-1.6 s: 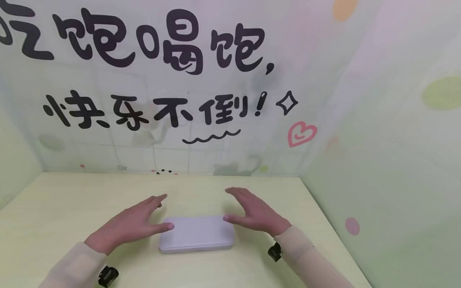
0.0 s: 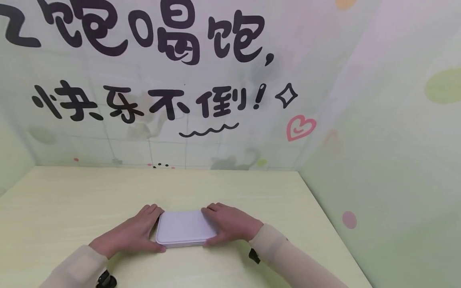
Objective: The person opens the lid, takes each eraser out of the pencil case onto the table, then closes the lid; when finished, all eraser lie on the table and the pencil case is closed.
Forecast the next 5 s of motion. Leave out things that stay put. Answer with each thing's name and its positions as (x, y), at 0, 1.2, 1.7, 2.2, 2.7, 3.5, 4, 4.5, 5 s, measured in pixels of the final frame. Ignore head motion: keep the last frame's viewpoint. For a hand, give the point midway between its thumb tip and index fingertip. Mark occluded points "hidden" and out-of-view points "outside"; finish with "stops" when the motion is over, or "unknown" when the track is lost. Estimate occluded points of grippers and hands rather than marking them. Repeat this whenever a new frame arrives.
lavender pencil case: (189, 227) (189, 227) (188, 227) (190, 228) (193, 226) (196, 215) stops
right hand: (203, 229) (192, 229) (194, 231) (192, 231) (192, 223) (198, 187) (203, 189) (204, 197) (212, 212)

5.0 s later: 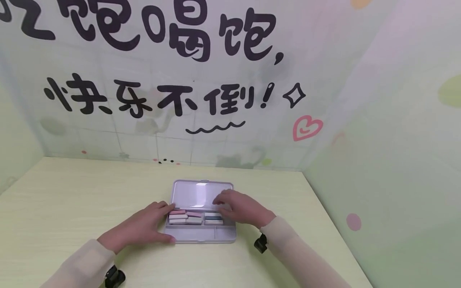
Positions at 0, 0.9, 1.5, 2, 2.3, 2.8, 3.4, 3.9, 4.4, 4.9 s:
white eraser: (213, 214) (214, 213) (225, 208) (251, 210) (261, 217) (264, 217) (263, 216) hidden hidden hidden
right hand: (217, 209) (222, 217) (232, 213) (255, 219) (265, 225) (269, 227) (270, 224) (239, 213) (215, 218) (216, 218)

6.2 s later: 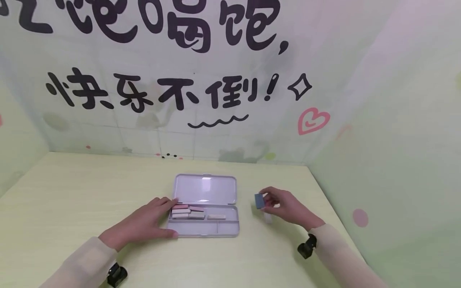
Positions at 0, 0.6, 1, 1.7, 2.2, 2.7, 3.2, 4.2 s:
blue eraser: (259, 201) (283, 213) stops
right hand: (261, 205) (285, 216) (285, 219) (286, 220) (271, 206) (229, 212) (222, 217) (220, 213)

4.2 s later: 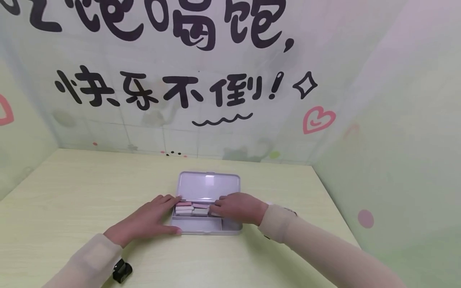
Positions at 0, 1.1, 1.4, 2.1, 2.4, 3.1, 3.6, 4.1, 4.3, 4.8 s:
off-white eraser: (217, 213) (277, 232) (276, 239) (276, 240) (275, 241) (272, 243) stops
right hand: (223, 211) (281, 242) (279, 248) (279, 247) (276, 243) (231, 214) (200, 215) (201, 216) (201, 215) (204, 209)

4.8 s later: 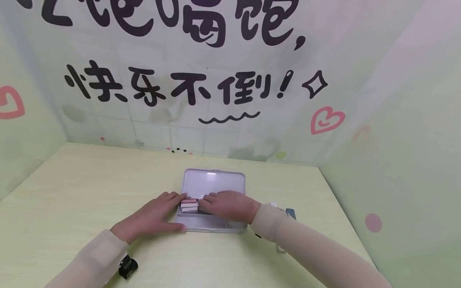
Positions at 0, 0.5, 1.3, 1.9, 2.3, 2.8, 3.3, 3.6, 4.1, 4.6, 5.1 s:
beige-gray eraser: (205, 208) (241, 194) (306, 213) (308, 217) stops
right hand: (209, 207) (242, 199) (307, 217) (309, 221) (309, 222) (280, 201) (226, 206) (211, 211) (208, 213) (208, 213) (213, 210)

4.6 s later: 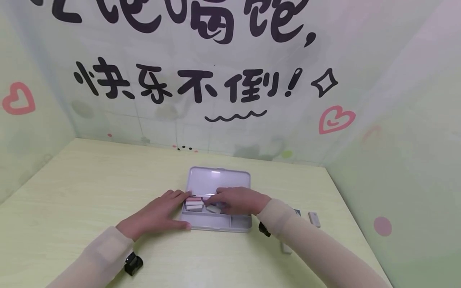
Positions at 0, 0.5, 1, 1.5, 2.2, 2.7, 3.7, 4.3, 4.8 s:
pale gray-green eraser: (213, 209) (217, 206) (252, 206) (300, 232) (307, 245) (308, 245) hidden hidden hidden
right hand: (213, 211) (218, 209) (256, 209) (302, 237) (310, 251) (308, 250) (227, 204) (208, 204) (209, 202)

